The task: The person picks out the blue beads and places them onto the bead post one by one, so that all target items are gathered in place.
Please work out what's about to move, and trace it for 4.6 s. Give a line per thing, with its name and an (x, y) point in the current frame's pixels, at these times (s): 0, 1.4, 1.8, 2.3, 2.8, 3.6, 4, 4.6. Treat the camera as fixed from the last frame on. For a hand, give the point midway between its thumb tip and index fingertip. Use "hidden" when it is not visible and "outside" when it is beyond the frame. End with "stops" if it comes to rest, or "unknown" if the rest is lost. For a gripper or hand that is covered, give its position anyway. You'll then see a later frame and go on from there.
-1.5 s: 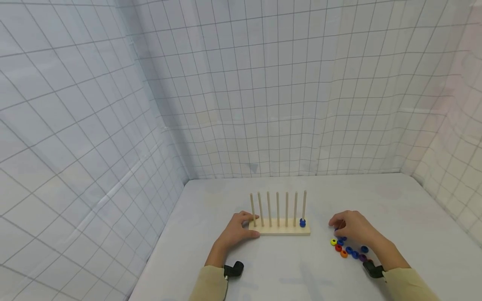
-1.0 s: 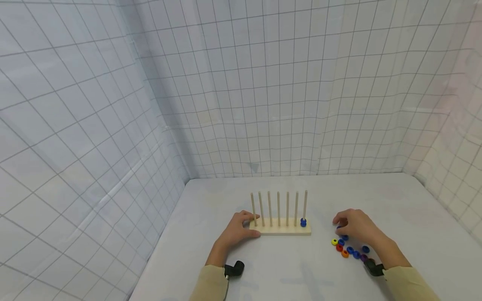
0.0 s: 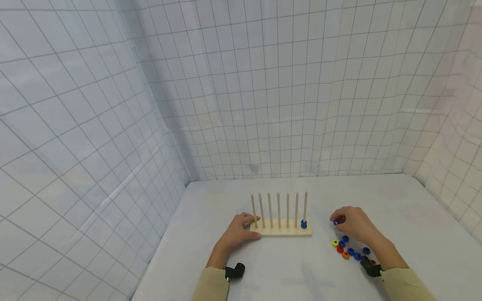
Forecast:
blue bead: (336, 222) (328, 207) (326, 205) (323, 201) (319, 197) (313, 194) (308, 194) (307, 193)
right hand: (325, 225) (317, 210) (315, 206) (312, 203) (308, 199) (302, 195) (298, 195) (297, 194)

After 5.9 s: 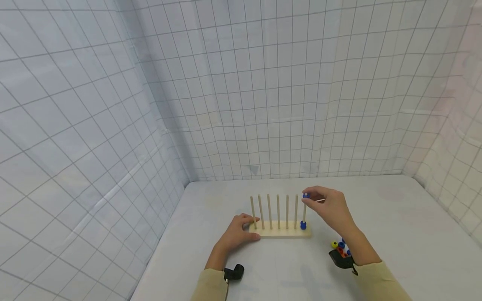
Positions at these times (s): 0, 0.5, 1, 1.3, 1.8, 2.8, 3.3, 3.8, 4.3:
blue bead: (305, 196) (305, 198) (306, 201) (306, 202) (305, 204) (304, 211) (304, 214) stops
right hand: (295, 197) (294, 200) (295, 202) (295, 204) (295, 207) (294, 214) (294, 216) stops

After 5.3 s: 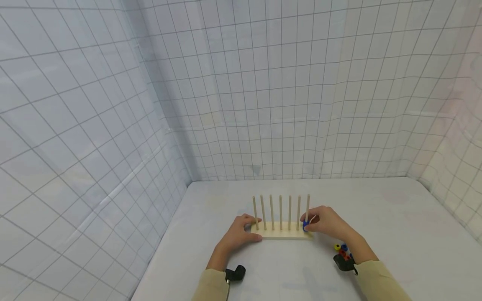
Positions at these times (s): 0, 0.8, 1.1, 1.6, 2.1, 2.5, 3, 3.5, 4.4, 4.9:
blue bead: (348, 242) (348, 242) (348, 242) (348, 242) (348, 242) (348, 242) (347, 240) (346, 238) (342, 228) (335, 220)
right hand: (295, 225) (300, 223) (308, 222) (321, 228) (332, 234) (337, 239) (338, 241) (337, 241) (331, 230) (325, 222)

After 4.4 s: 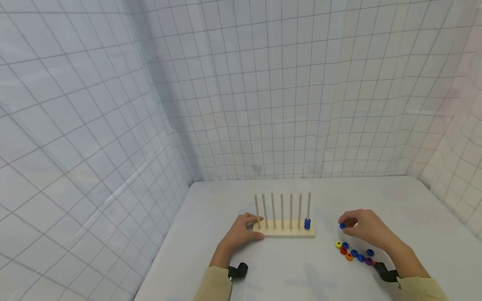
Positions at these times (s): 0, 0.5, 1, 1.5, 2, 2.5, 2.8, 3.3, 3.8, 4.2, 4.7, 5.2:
blue bead: (343, 226) (336, 218) (334, 212) (331, 205) (327, 200) (324, 196) (320, 194) (314, 192) (312, 192) stops
right hand: (332, 228) (326, 220) (323, 214) (321, 207) (318, 203) (314, 198) (311, 196) (305, 194) (302, 194) stops

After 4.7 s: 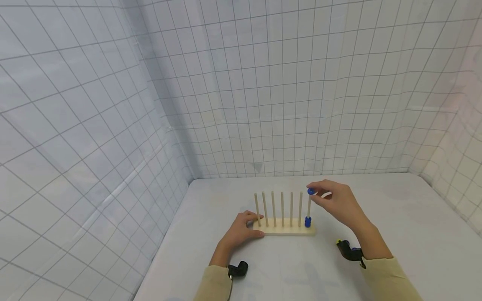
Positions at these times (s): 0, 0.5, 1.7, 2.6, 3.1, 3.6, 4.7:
blue bead: (311, 191) (310, 193) (310, 197) (310, 199) (310, 202) (311, 201) (310, 205)
right hand: (301, 193) (302, 194) (301, 199) (300, 202) (300, 203) (300, 203) (300, 208)

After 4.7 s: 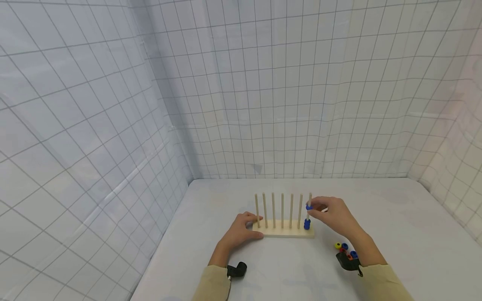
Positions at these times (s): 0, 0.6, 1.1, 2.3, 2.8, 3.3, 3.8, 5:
blue bead: (310, 207) (309, 210) (308, 212) (307, 217) stops
right hand: (300, 210) (299, 213) (299, 214) (298, 221) (298, 222) (298, 222) (304, 217) (321, 231)

